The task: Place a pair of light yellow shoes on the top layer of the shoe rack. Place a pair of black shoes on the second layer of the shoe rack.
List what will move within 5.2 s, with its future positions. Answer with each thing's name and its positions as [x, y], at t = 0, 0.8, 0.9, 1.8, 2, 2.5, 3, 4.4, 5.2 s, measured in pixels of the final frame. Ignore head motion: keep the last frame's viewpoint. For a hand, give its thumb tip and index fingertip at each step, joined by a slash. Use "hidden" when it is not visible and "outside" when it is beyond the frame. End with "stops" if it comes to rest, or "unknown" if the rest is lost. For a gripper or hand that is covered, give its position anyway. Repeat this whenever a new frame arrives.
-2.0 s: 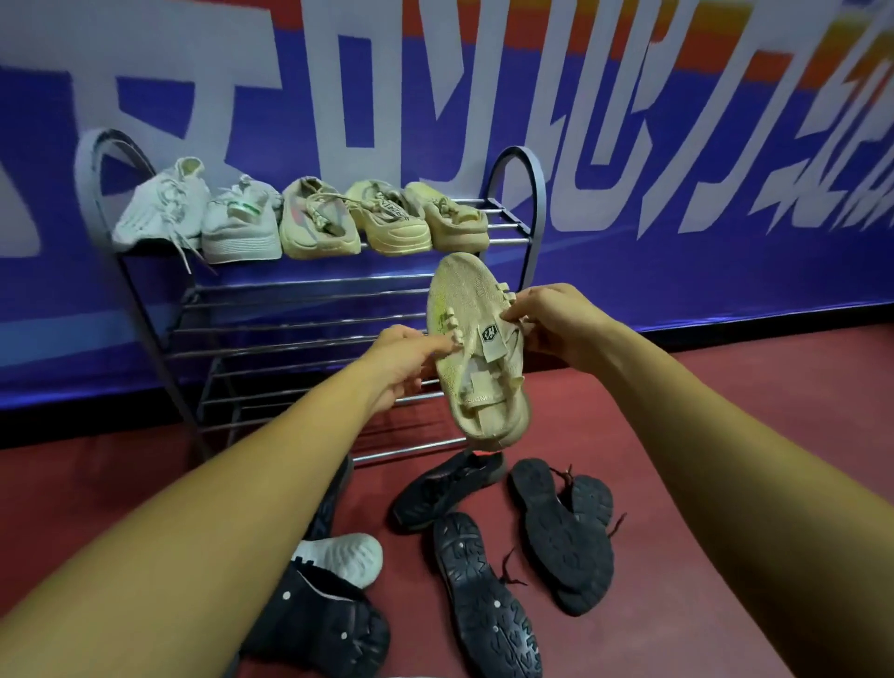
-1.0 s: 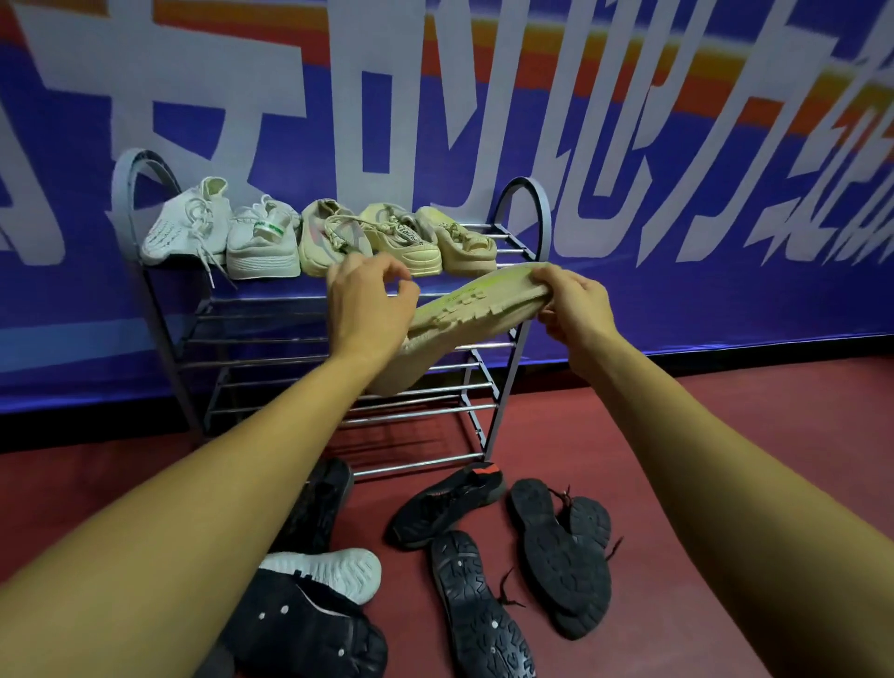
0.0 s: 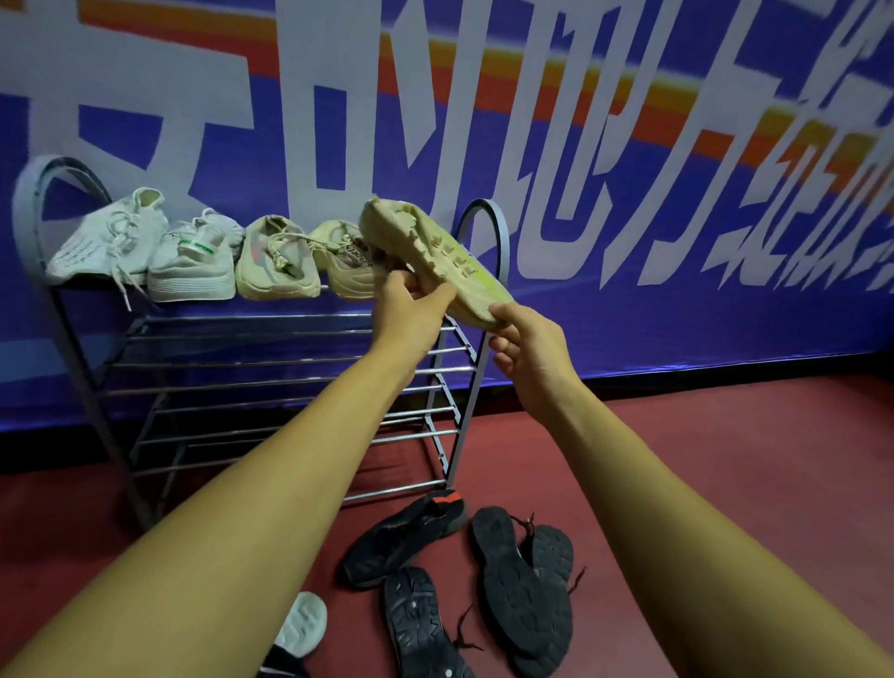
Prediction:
light yellow sneaker: [436, 260] [473, 264] [471, 260] [454, 249] [458, 249] stops
black sneaker with green stripes and white midsole: [284, 664] [284, 664] [284, 664] [284, 664] [284, 664] [284, 664] [284, 664] outside [189, 569]
left hand: [452, 282]/[435, 278] [481, 289]/[461, 273] [479, 283]/[462, 269] [480, 286]/[466, 251] [469, 298]/[478, 259] [445, 306]/[444, 279] [260, 400]/[265, 380] outside/[232, 640] [238, 550]/[196, 553]
right hand: [491, 312]/[489, 313] [489, 299]/[503, 303] [488, 289]/[499, 297] [492, 274]/[480, 289] [492, 275]/[484, 287] [471, 296]/[489, 297] [311, 397]/[332, 386] outside [279, 499]/[273, 479]

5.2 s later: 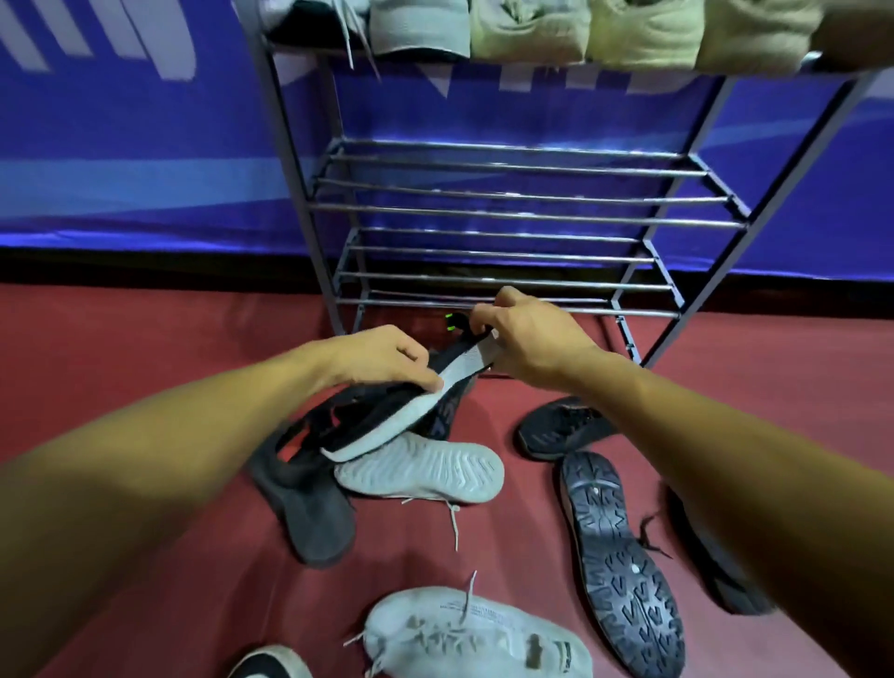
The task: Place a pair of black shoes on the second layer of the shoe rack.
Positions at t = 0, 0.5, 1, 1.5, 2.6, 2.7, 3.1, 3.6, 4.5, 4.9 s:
black sneaker with green stripes and white midsole: [412, 394] [415, 288] [396, 242] [390, 197] [374, 173] [373, 173] [369, 170] stops
left hand: [445, 389]/[405, 382] [416, 252]/[395, 282] [354, 218]/[358, 229] [357, 196]/[344, 186] [344, 199]/[341, 177] [343, 199]/[339, 181] [344, 205]/[336, 191] [369, 235]/[337, 222] [587, 472]/[573, 456] [579, 481]/[559, 456]
right hand: [483, 348]/[475, 325] [501, 244]/[492, 203] [444, 217]/[450, 228] [417, 222]/[410, 208] [380, 215]/[384, 192] [379, 212]/[382, 192] [385, 207]/[388, 193] [507, 262]/[523, 249] [615, 469]/[627, 457] [609, 489]/[618, 483]

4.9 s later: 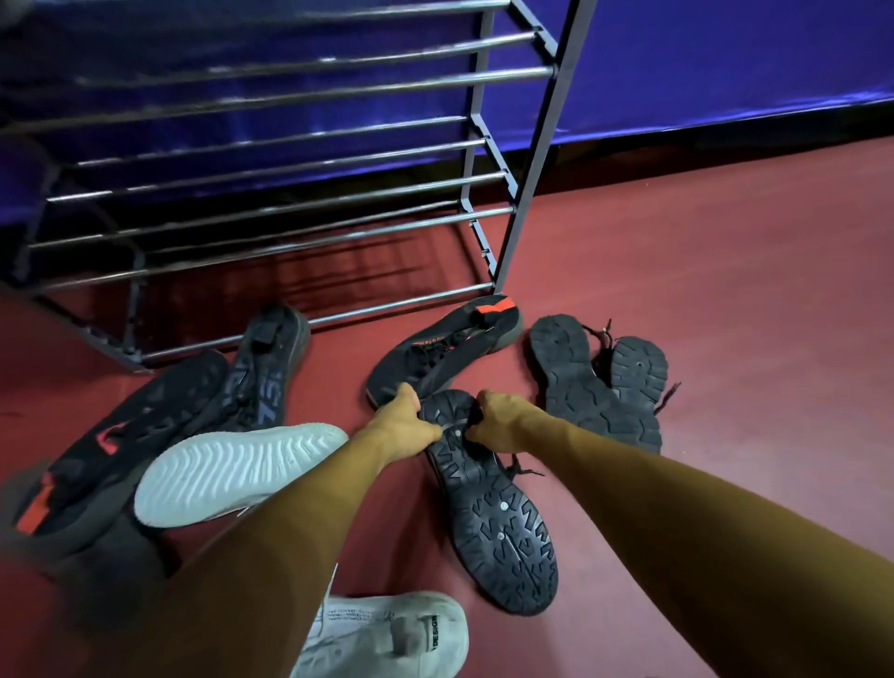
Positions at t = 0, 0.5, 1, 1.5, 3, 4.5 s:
black sneaker with green stripes and white midsole: [489, 503] [433, 445] [194, 385] [169, 320] [117, 196] [139, 125]
left hand: [436, 430]/[416, 405] [404, 338]/[387, 318] [171, 216]/[112, 188] [29, 140]/[66, 136] outside outside
right hand: [470, 428]/[484, 414] [456, 312]/[458, 327] [181, 126]/[241, 205] outside/[117, 134] outside [16, 218]/[70, 149]

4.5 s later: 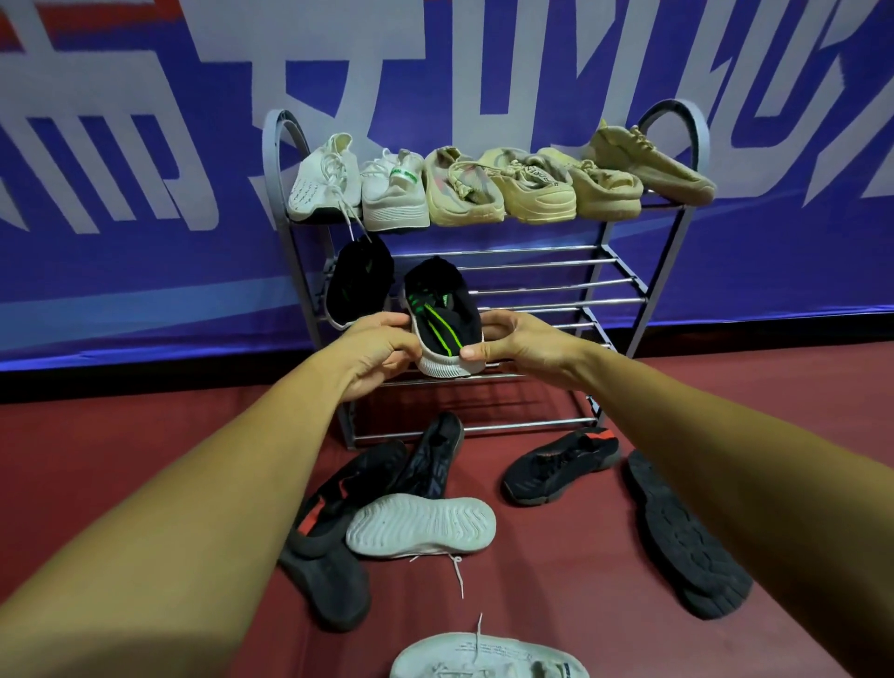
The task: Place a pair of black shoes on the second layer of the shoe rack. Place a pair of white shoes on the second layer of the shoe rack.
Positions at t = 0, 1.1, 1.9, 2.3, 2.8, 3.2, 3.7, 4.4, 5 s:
black sneaker with green stripes and white midsole: [441, 316] [418, 287] stops
white lace-up sneaker: [420, 526] [420, 526] [420, 526] [420, 526] [433, 514] [438, 510] [519, 434] [522, 373] [506, 333]
left hand: [415, 363]/[417, 329] [431, 320]/[408, 301] [440, 408]/[429, 356] [445, 483]/[437, 454] [418, 527]/[422, 493] [420, 512]/[421, 492] [508, 471]/[503, 407] [526, 381]/[515, 366] [505, 331]/[508, 343]
right hand: [461, 358]/[460, 334] [433, 316]/[444, 296] [442, 390]/[464, 365] [440, 466]/[452, 461] [453, 511]/[465, 501] [457, 505]/[464, 497] [525, 409]/[555, 409] [526, 388]/[520, 391] [522, 339]/[518, 344]

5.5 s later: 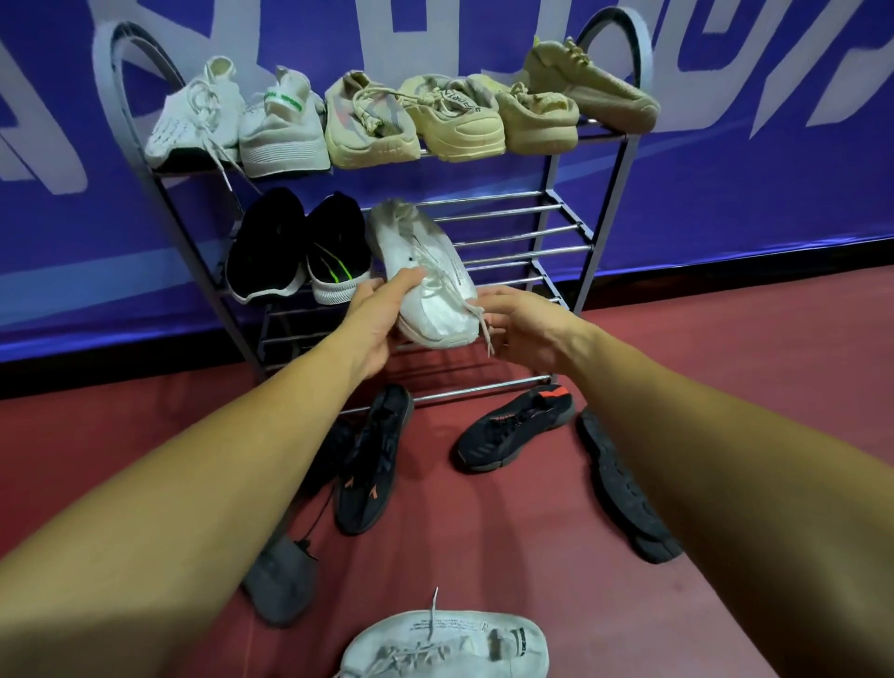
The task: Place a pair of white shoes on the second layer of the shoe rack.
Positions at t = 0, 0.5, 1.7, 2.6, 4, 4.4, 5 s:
white lace-up sneaker: [426, 274] [413, 255] [405, 244] [403, 236] stops
white lace-up sneaker: [444, 647] [444, 647] [444, 647] [444, 647] [444, 647] [443, 657] [465, 556]
left hand: [433, 267]/[414, 281] [426, 297]/[403, 279] [429, 298]/[385, 262] [416, 322]/[391, 293] [428, 604]/[424, 574] [418, 623]/[418, 599] [443, 530]/[448, 513]
right hand: [463, 309]/[469, 304] [445, 284]/[447, 276] [435, 300]/[436, 272] [448, 319]/[459, 306] [477, 623]/[483, 603] [488, 624]/[476, 625] [479, 508]/[474, 502]

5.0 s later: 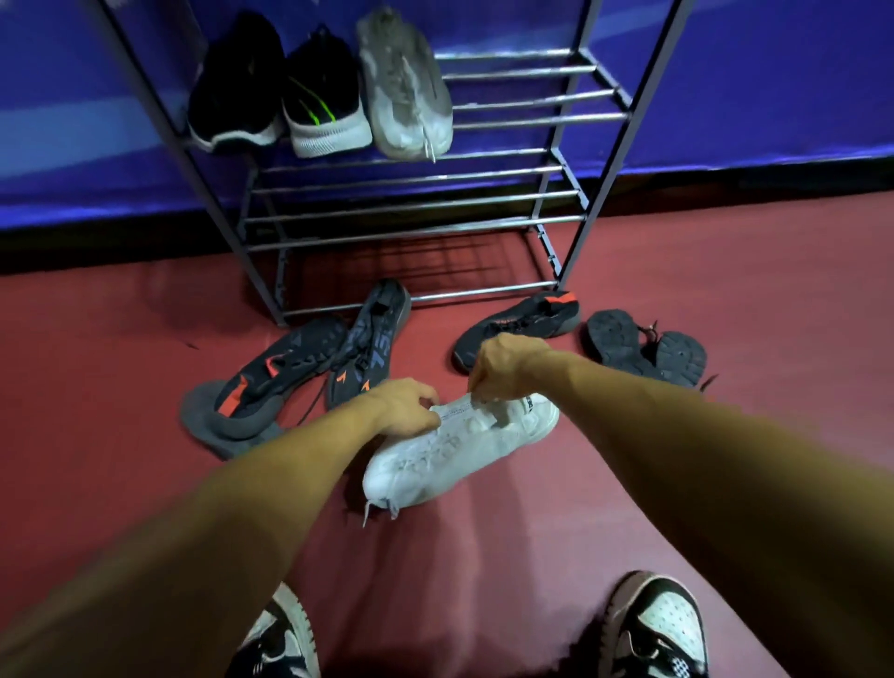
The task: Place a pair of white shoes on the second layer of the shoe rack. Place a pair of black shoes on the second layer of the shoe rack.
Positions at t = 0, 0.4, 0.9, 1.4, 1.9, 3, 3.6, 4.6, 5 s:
white lace-up sneaker: [458, 445] [483, 297] [517, 197] [518, 146] [499, 111] [482, 106] [482, 113] stops
black shoe with chunky black sole: [622, 345] [622, 345] [622, 345] [622, 345] [622, 345] [622, 345] [622, 345] [630, 374] [629, 351]
left hand: [436, 419]/[442, 405] [469, 260]/[475, 256] [472, 178]/[479, 161] [540, 183]/[515, 200] [550, 158]/[489, 125] [505, 154]/[470, 119] [554, 243]/[518, 215] [618, 382]/[601, 365] [620, 365]/[598, 340]
right hand: [475, 399]/[470, 395] [534, 239]/[533, 251] [592, 173]/[572, 177] [580, 156]/[571, 168] [536, 118]/[533, 121] [534, 143]/[531, 134] [641, 230]/[636, 235] [639, 363]/[644, 366] [663, 338]/[646, 340]

